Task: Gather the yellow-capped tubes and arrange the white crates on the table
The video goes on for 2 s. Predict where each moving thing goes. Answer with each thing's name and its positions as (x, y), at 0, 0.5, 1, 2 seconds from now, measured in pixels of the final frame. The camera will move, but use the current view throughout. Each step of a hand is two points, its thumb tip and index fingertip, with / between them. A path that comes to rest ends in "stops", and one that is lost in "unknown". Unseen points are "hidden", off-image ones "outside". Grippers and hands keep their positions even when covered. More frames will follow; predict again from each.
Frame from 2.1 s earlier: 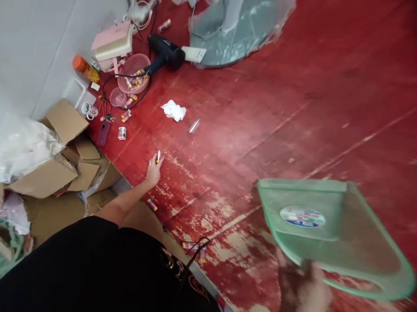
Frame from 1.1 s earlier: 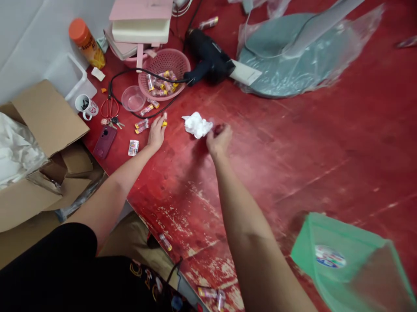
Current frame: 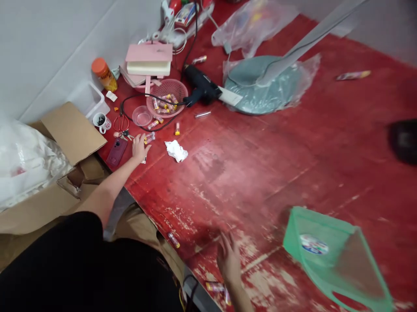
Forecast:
bunch of yellow-capped tubes: (149, 138) (158, 140) (178, 155) (275, 271)
yellow-capped tube: (214, 286) (214, 286) (216, 283) outside
left hand: (149, 148)/(145, 137) (158, 136)/(162, 141) (179, 155)/(183, 163) (262, 268)/(271, 260)

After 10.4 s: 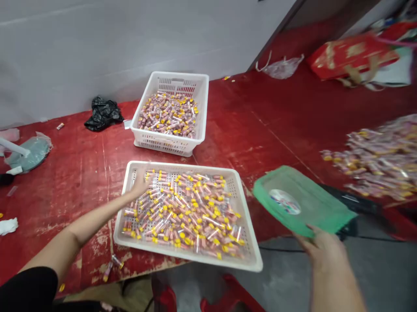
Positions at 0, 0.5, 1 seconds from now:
deep white crate of tubes: (171, 113) (180, 109) (204, 107)
left hand: (156, 173)/(153, 161) (144, 123)/(142, 125) (175, 133)/(169, 129)

